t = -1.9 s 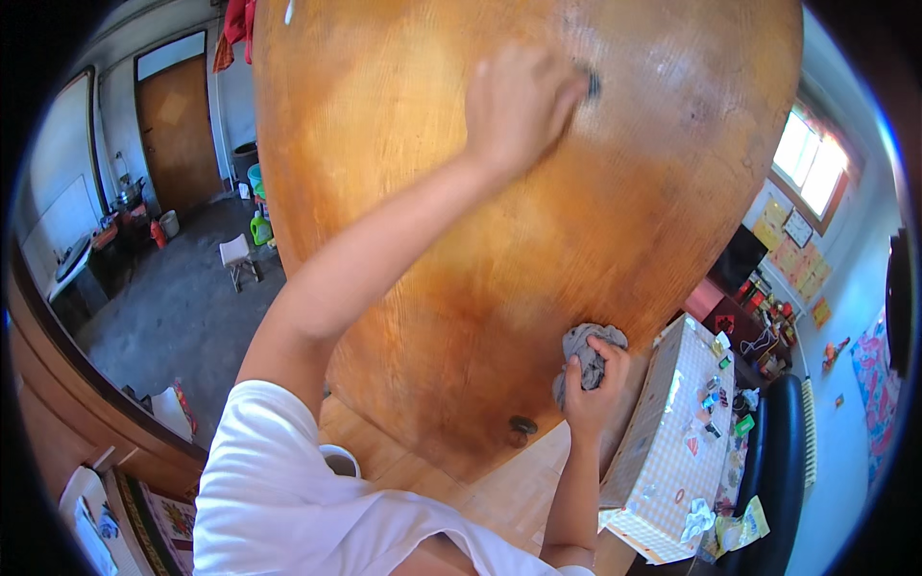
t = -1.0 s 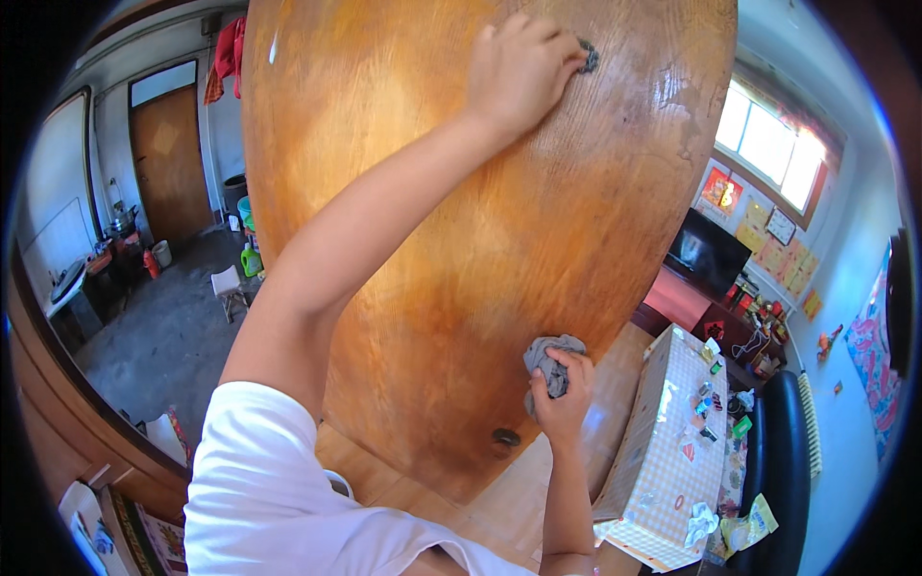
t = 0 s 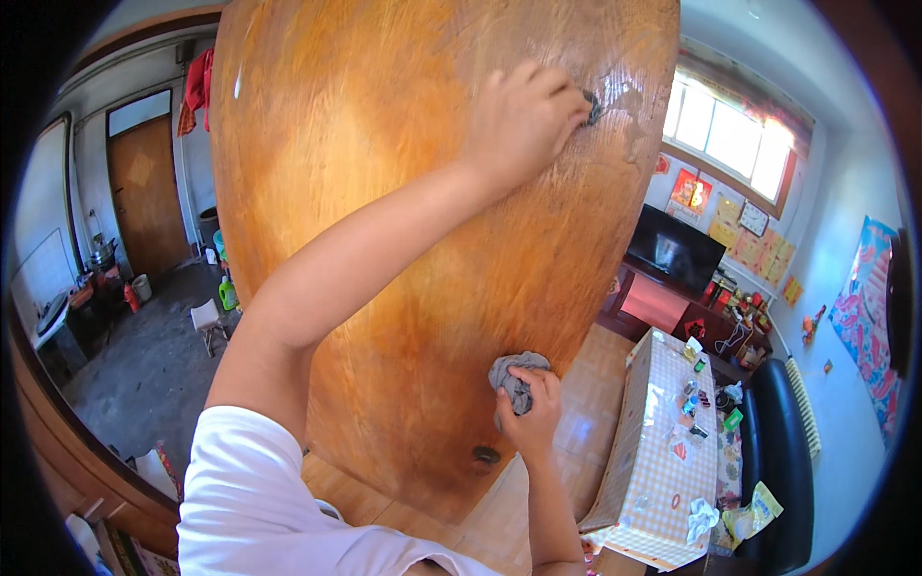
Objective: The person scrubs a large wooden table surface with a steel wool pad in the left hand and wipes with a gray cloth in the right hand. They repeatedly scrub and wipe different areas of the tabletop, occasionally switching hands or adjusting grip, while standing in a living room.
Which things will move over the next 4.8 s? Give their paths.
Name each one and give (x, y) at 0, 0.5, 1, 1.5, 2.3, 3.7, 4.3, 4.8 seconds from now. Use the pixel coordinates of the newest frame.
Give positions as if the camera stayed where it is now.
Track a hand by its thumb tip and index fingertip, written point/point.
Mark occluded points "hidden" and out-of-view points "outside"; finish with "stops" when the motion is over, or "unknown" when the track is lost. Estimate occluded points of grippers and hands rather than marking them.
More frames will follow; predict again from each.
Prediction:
steel wool pad: (585, 107) (619, 39) (614, 72) (652, 31) (645, 50) (647, 22) hidden hidden
gray cloth: (517, 380) (515, 379) (511, 378) (505, 376) (502, 379) (502, 381) (493, 386) (492, 386)
left hand: (578, 132)/(581, 118) (612, 35)/(623, 34) (606, 88)/(614, 83) (649, 26)/(650, 28) (635, 59)/(637, 57) (638, 17)/(650, 14) outside outside
right hand: (503, 390)/(513, 372) (501, 393)/(512, 373) (497, 390)/(507, 372) (492, 391)/(503, 372) (488, 392)/(499, 374) (488, 395)/(499, 376) (479, 398)/(489, 380) (480, 398)/(489, 380)

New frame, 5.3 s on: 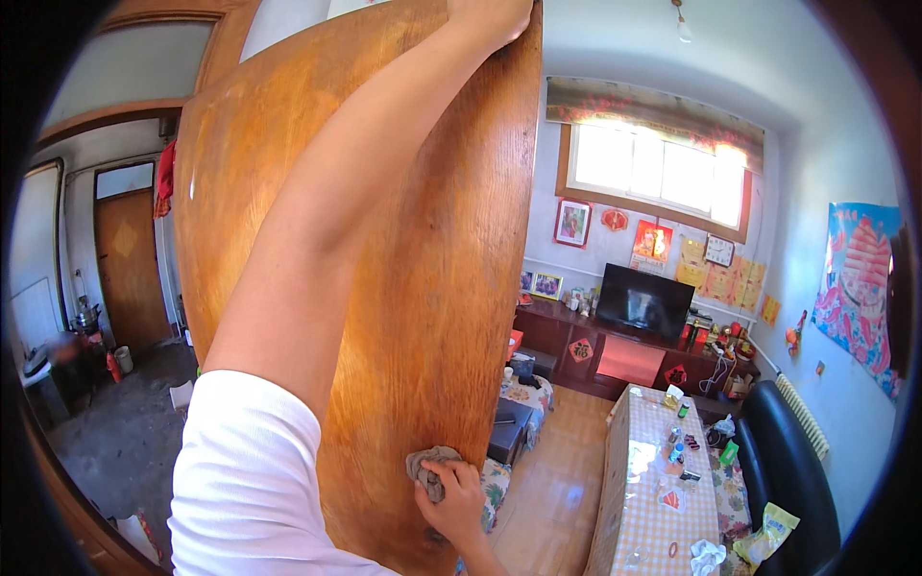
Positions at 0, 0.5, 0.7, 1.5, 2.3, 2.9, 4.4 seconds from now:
steel wool pad: hidden outside (531, 29) outside (516, 14) (540, 36) (486, 310)
left hand: (524, 2)/(526, 0) (532, 5)/(532, 2) (518, 40)/(523, 30) (495, 12)/(496, 2) (517, 21)/(519, 11) (532, 45)/(536, 44) (485, 332)/(516, 322)

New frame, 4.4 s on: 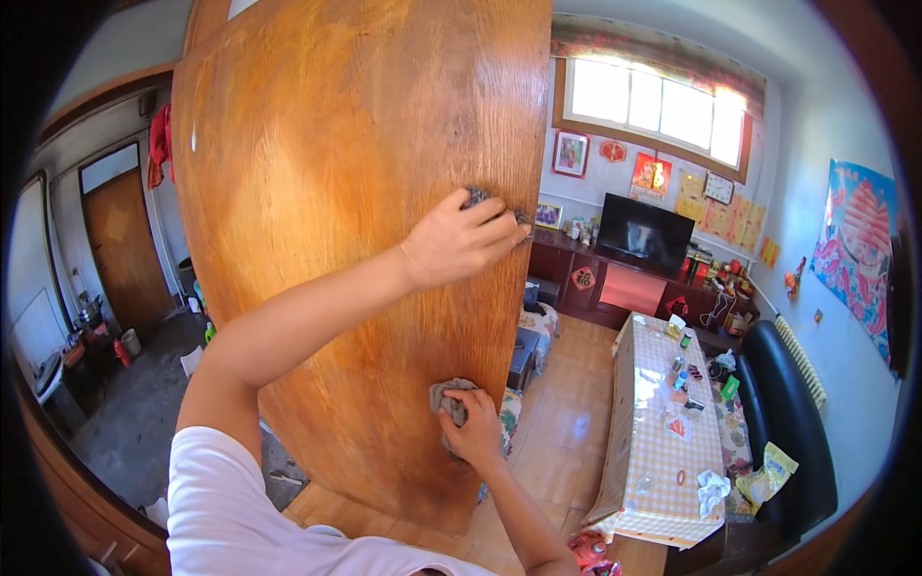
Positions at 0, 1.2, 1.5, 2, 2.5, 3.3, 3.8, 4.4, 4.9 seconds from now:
steel wool pad: (496, 210) (519, 185) (502, 253) (505, 226) (496, 261) (451, 316) (460, 276) (440, 326) (438, 304)
gray cloth: (452, 402) (456, 420) (459, 426) (460, 434) (459, 434) (459, 430) (459, 434) (466, 434) (468, 432)
left hand: (497, 232)/(526, 220) (504, 196)/(508, 192) (501, 261)/(510, 258) (496, 245)/(510, 241) (491, 262)/(503, 261) (451, 328)/(454, 325) (455, 311)/(459, 303) (434, 338)/(441, 331) (433, 330)/(436, 320)
right hand: (443, 412)/(450, 394) (448, 426)/(455, 410) (452, 432)/(459, 416) (454, 441)/(461, 424) (452, 438)/(460, 422) (453, 432)/(460, 415) (452, 438)/(459, 421) (461, 436)/(469, 420) (464, 435)/(471, 419)

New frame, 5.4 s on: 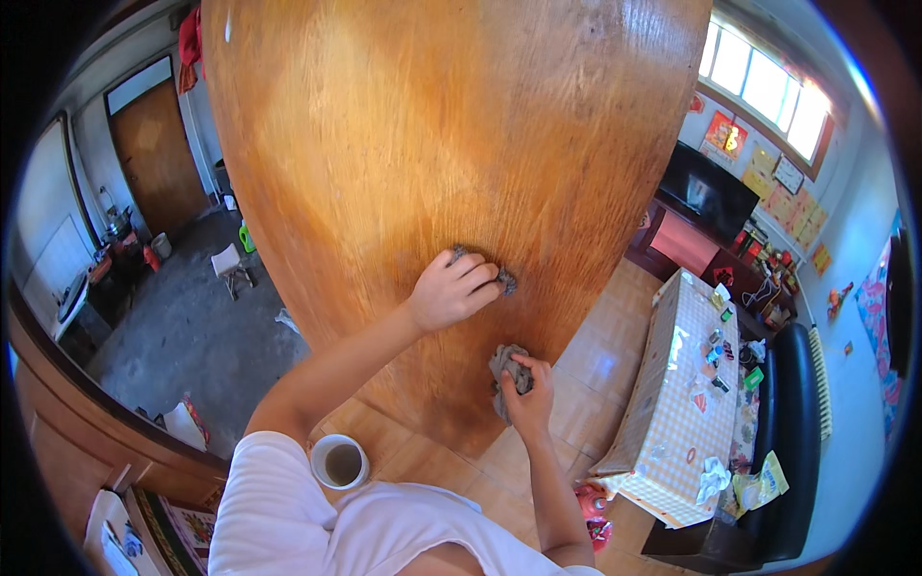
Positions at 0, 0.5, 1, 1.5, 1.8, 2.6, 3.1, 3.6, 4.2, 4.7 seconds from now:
steel wool pad: (490, 272) (507, 266) (517, 241) (496, 220) (497, 137) (507, 196) (510, 212) (520, 183) (502, 240) (449, 360)
gray cloth: (510, 372) (509, 372) (510, 376) (511, 374) (513, 371) (520, 358) (523, 356) (523, 358) (532, 354) (458, 273)
left hand: (493, 284)/(495, 280) (504, 281)/(508, 277) (511, 271)/(514, 266) (490, 234)/(496, 232) (498, 168)/(497, 162) (504, 212)/(505, 205) (511, 221)/(507, 221) (519, 217)/(522, 212) (500, 244)/(506, 237) (487, 338)/(489, 292)
right hand: (506, 374)/(516, 358) (505, 374)/(516, 359) (505, 377)/(515, 362) (507, 376)/(517, 361) (511, 371)/(520, 356) (516, 357)/(527, 341) (521, 354)/(531, 339) (521, 356)/(531, 340) (530, 356)/(539, 342) (463, 295)/(473, 268)

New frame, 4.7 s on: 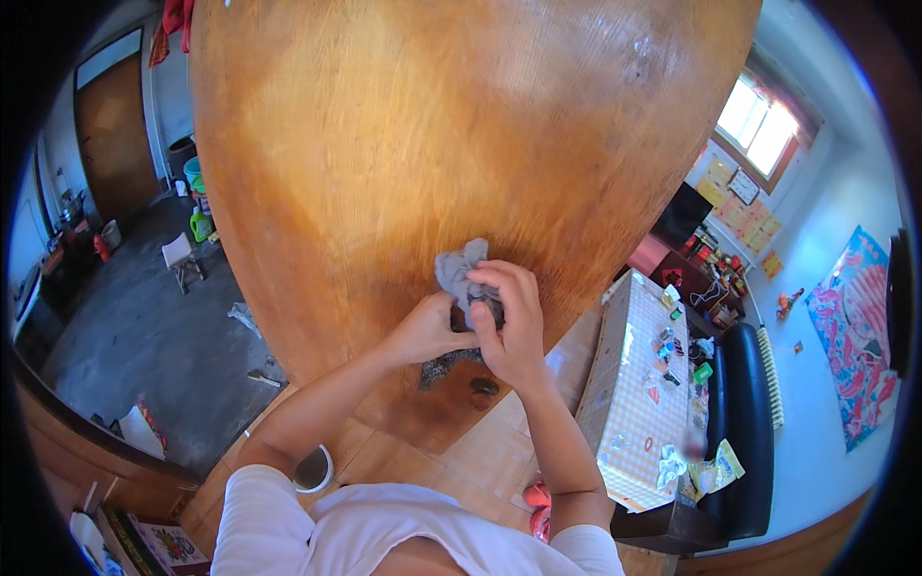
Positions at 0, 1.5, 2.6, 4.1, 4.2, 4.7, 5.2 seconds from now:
steel wool pad: (444, 363) (350, 379) (333, 382) (347, 390) (346, 391) stops
gray cloth: (468, 279) (351, 320) (329, 328) (348, 333) (346, 334) stops
left hand: (483, 341)/(481, 295) (361, 351)/(361, 323) (340, 357)/(341, 335) (357, 364)/(357, 340) (356, 365)/(358, 341) (355, 368)/(355, 343) (355, 373)/(354, 349)
right hand: (473, 302)/(482, 275) (570, 225)/(578, 223) (570, 231)/(580, 222) (575, 227)/(584, 225) (574, 230)/(582, 228) (571, 231)/(575, 226) (580, 225)/(581, 216)

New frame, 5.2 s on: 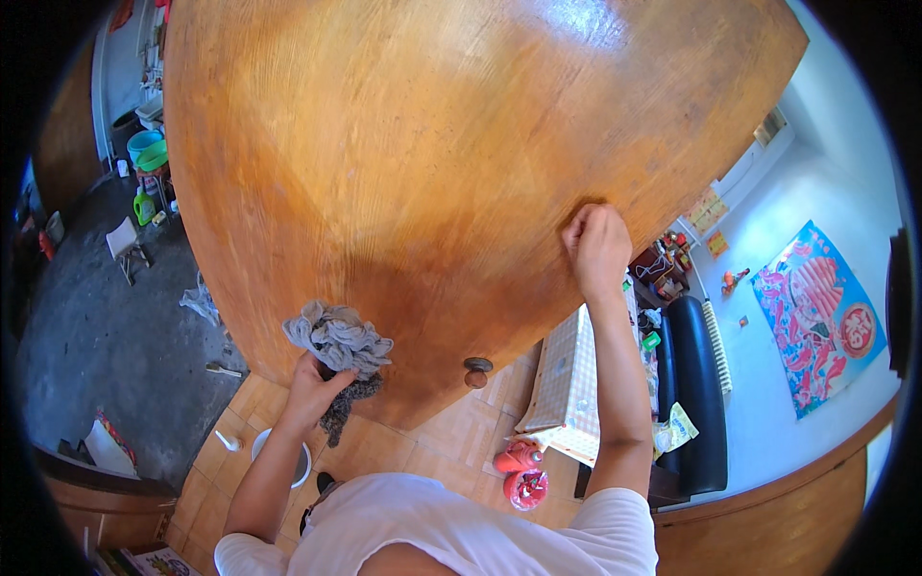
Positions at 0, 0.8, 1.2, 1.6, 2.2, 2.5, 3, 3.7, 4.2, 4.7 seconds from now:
steel wool pad: (346, 397) (343, 405) (342, 405) (344, 408) (347, 408) (423, 407) (606, 100) (513, 207) (520, 138) (480, 156)
gray cloth: (339, 337) (333, 343) (331, 343) (333, 346) (339, 343) (468, 333) (581, 306) (557, 306) stops
left hand: (354, 370)/(349, 345) (350, 376)/(343, 349) (348, 375)/(340, 350) (351, 377)/(344, 352) (361, 375)/(356, 347) (458, 375)/(455, 339) (605, 118)/(596, 93) (504, 213)/(524, 210) (505, 165)/(525, 159) (473, 144)/(498, 138)
right hand: (579, 219)/(585, 213) (576, 214)/(582, 213) (590, 215)/(594, 219) (573, 220)/(577, 218) (579, 254)/(589, 238) (492, 326)/(493, 282) (623, 304)/(619, 293) (599, 291)/(587, 276) stops

